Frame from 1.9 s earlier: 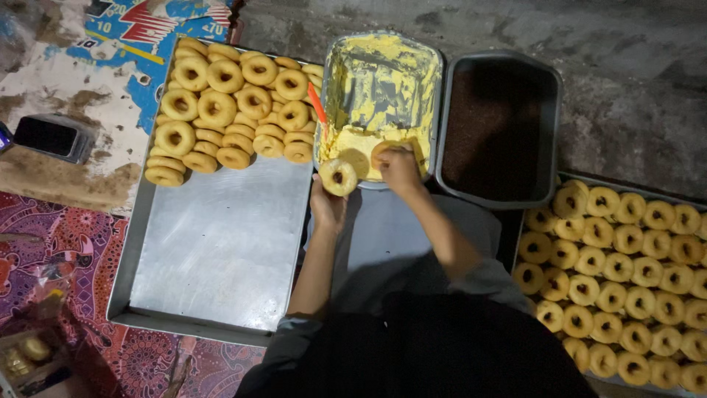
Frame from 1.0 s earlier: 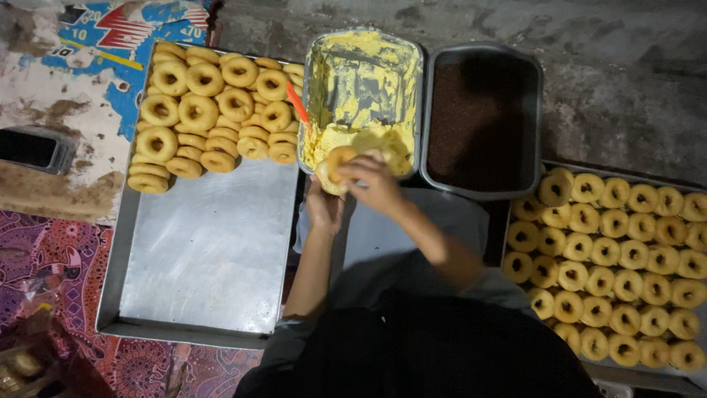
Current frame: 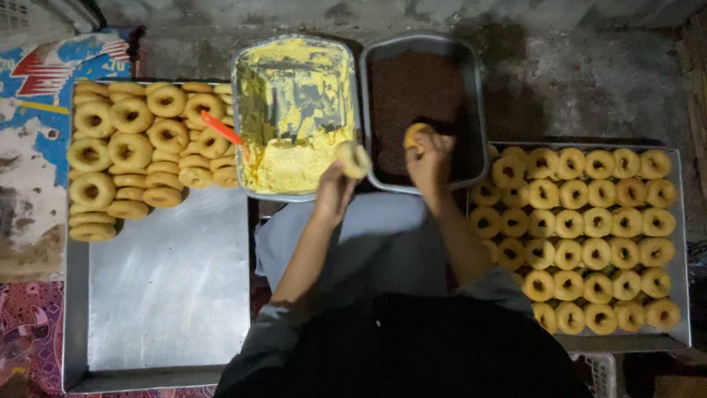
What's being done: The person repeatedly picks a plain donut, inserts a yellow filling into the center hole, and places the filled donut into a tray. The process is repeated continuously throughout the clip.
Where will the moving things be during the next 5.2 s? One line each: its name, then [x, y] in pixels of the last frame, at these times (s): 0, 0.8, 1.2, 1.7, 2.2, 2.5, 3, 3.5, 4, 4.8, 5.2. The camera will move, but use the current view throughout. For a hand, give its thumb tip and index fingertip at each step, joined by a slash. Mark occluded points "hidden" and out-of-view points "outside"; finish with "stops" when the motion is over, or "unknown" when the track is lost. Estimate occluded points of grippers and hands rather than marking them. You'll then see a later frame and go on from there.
golden ring donut: [352, 159] [407, 136] [453, 128] hidden hidden hidden hidden hidden hidden hidden hidden
golden ring donut: [418, 137] [437, 119] [468, 122] [545, 158] [543, 169] stops
left hand: [339, 161]/[354, 155] [397, 140]/[406, 132] [428, 132]/[429, 131] [355, 171]/[360, 163] [327, 201]/[345, 196] [327, 205]/[344, 202] [324, 205]/[341, 204] [321, 204]/[337, 203] [291, 222]/[302, 223] [180, 370]/[170, 380] outside
right hand: [416, 149]/[416, 138] [431, 137]/[434, 125] [448, 141]/[462, 120] [564, 165]/[556, 162] [551, 159]/[560, 157] [435, 111]/[445, 96] [396, 142]/[400, 139] [403, 149]/[407, 142] [422, 132]/[421, 125] [428, 144]/[426, 139] [428, 143]/[426, 137]

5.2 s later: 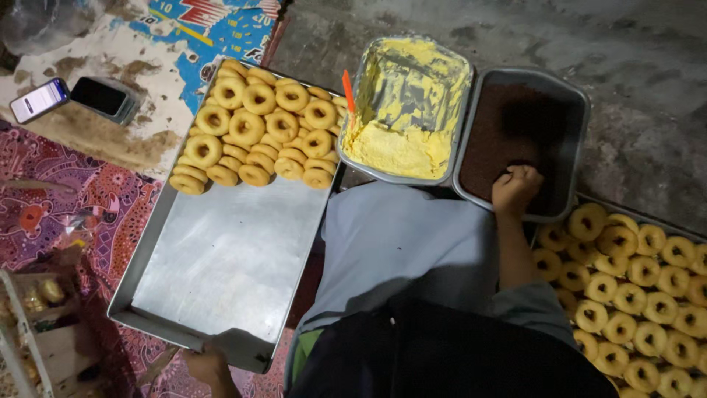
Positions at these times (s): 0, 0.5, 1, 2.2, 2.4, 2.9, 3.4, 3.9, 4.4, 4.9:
orange spatula: [349, 93] [349, 93] [349, 93] [349, 93] [349, 93] [343, 92] [382, 127] [448, 123] [435, 153] [409, 147]
golden ring donut: [203, 150] [203, 150] [203, 150] [332, 176] [353, 193] [359, 202] [387, 216] [396, 209] [400, 211] [403, 211]
golden ring donut: [213, 121] [213, 121] [213, 121] [348, 167] [393, 199] [375, 210] [403, 223] [412, 216] [418, 219] [420, 219]
left hand: [204, 332]/[187, 340] [338, 233]/[336, 223] [308, 219]/[307, 215] [327, 177]/[316, 163] [356, 194]/[351, 186] [359, 207]/[364, 199] [385, 219]/[374, 194] [394, 214]/[375, 186] [399, 215]/[377, 189] [401, 215]/[378, 189]
right hand: [510, 176]/[510, 169] [509, 174]/[510, 168] [509, 172]/[510, 167] [419, 177]/[421, 164] [397, 185]/[396, 176] [343, 135]/[336, 125] [396, 121]/[399, 119] [461, 131]/[464, 135] [442, 159]/[445, 161] [415, 148]/[425, 159]

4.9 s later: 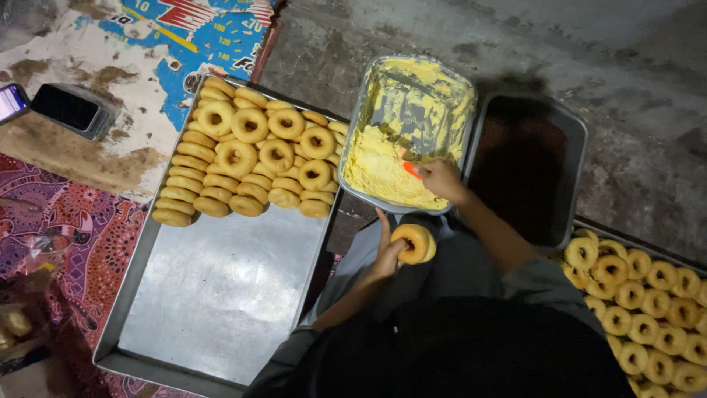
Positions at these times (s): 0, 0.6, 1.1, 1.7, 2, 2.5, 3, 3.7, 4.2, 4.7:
orange spatula: [411, 168] [451, 179] [424, 201] [412, 203] [413, 205] [392, 206] [432, 199] [391, 174] [353, 151] [353, 151]
golden ring donut: [410, 243] [394, 265] [397, 274] [398, 273] [398, 274] [391, 279] [388, 275] [391, 263] [368, 237] [382, 244]
golden ring donut: [423, 247] [410, 268] [412, 276] [414, 276] [414, 276] [406, 285] [403, 281] [407, 268] [384, 241] [413, 277]
left hand: [405, 243]/[379, 213] [389, 265]/[398, 235] [393, 274]/[406, 244] [393, 275]/[409, 250] [393, 274]/[409, 252] [388, 273]/[398, 272] [385, 271]/[399, 270] [383, 261]/[391, 258] [350, 231]/[352, 227] [357, 233]/[376, 221]
right hand: [418, 171]/[427, 182] [459, 195]/[455, 182] [443, 223]/[438, 209] [422, 216]/[418, 205] [432, 232]/[420, 211] [407, 227]/[401, 215] [442, 229]/[436, 208] [349, 153]/[325, 130] [377, 254]/[388, 209] [402, 293]/[402, 244]

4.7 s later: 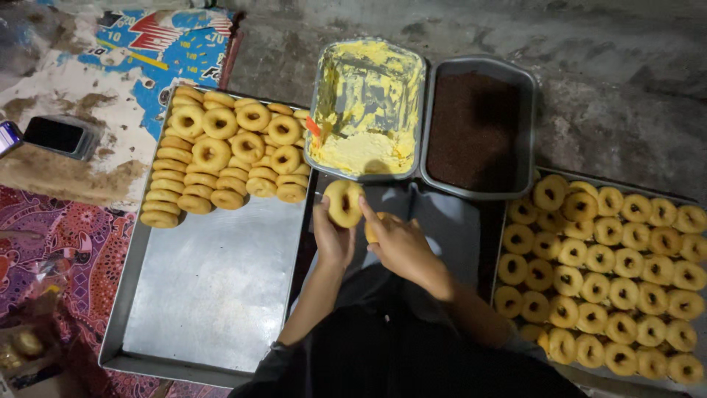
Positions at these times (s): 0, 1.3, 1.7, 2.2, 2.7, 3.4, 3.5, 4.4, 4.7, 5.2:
golden ring donut: [345, 203] [322, 202] [332, 198] [330, 196] [344, 193] [450, 154] [451, 144] [537, 221] hidden hidden
golden ring donut: [377, 229] [331, 185] [348, 166] [347, 165] [355, 181] [488, 164] [490, 160] [545, 213] [538, 228] [541, 230]
left hand: [323, 199]/[340, 186] [304, 197]/[322, 189] [312, 199]/[327, 188] [307, 198]/[324, 185] [328, 190]/[346, 177] [454, 156]/[451, 146] [445, 149]/[446, 149] [409, 158]/[406, 144] [289, 206]/[280, 199] [246, 157]/[228, 163]
right hand: [372, 248]/[362, 200] [338, 193]/[331, 180] [347, 181]/[341, 167] [345, 183]/[345, 169] [360, 197]/[358, 182] [506, 166]/[502, 158] [503, 162]/[500, 154] [550, 218]/[543, 213] [541, 231]/[538, 230] [567, 235]/[574, 234]

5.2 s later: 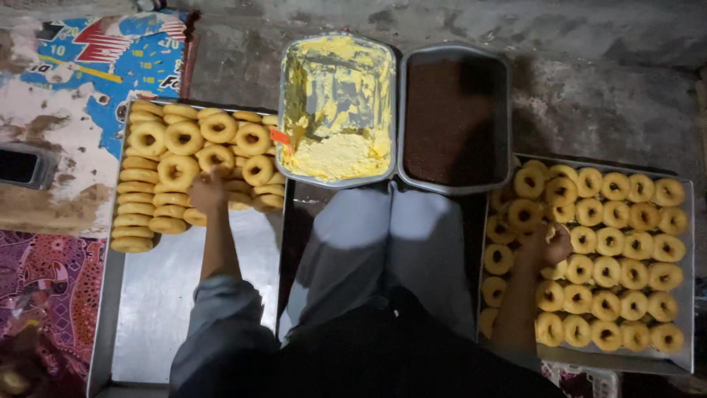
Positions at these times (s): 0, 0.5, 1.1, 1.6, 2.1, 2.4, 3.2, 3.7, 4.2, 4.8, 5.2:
golden ring donut: [215, 161] [256, 186] [310, 219] [301, 204] [305, 202] [307, 205] [307, 201] [310, 204] [349, 191] [431, 154] [428, 153]
golden ring donut: [258, 170] [259, 167] [342, 210] [336, 158] [335, 160] [310, 180] [325, 175] [314, 193] [370, 175] [463, 155] [456, 133]
left hand: [216, 166]/[197, 175] [262, 168]/[237, 168] [315, 216]/[306, 211] [276, 198]/[299, 192] [286, 204]/[300, 192] [287, 199]/[302, 190] [282, 199]/[302, 188] [292, 195]/[311, 186] [332, 184]/[348, 175] [430, 154]/[426, 144] [418, 146]/[431, 141]
right hand: [546, 219]/[553, 217] [463, 210]/[471, 202] [343, 209]/[338, 200] [332, 167]/[326, 162] [330, 172]/[322, 165] [323, 192]/[313, 185] [326, 182]/[318, 175] [327, 204]/[319, 194] [369, 194]/[363, 184] [471, 155]/[468, 149] [452, 150]/[454, 141]

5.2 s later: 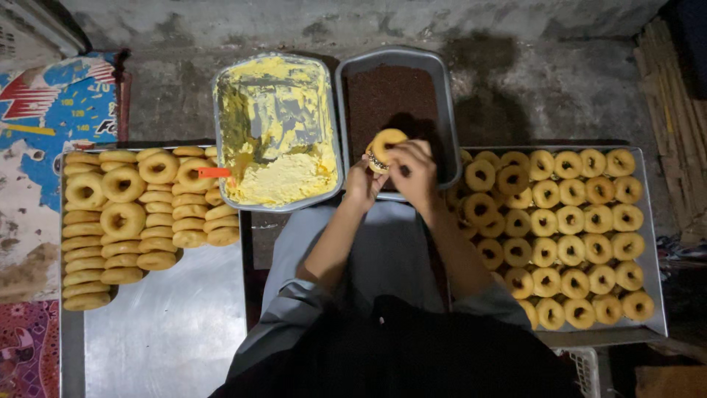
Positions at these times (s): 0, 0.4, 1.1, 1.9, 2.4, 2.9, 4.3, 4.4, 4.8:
golden ring donut: [377, 161] [411, 159] hidden hidden hidden hidden hidden hidden hidden
golden ring donut: [389, 145] [422, 151] [548, 180] [533, 180] stops
golden ring donut: [223, 235] [223, 235] [223, 235] [221, 231] [260, 249] [261, 237] [261, 223] [256, 227] [262, 224]
golden ring donut: [222, 223] [222, 223] [222, 223] [223, 224] [278, 258] [267, 238] [270, 197] [250, 223] [251, 212]
left hand: [366, 156]/[378, 149] [389, 154]/[396, 151] [196, 269]/[198, 270] [226, 225]/[201, 236] [254, 255]/[252, 243] [246, 240]/[269, 228] [237, 230]/[254, 213] stops
right hand: [393, 160]/[393, 151] [435, 150]/[430, 145] [554, 174]/[549, 169] [490, 174]/[502, 170] [291, 241]/[286, 233] [275, 250]/[273, 235] [273, 208]/[265, 199] [269, 228]/[259, 218] [267, 221]/[258, 210]

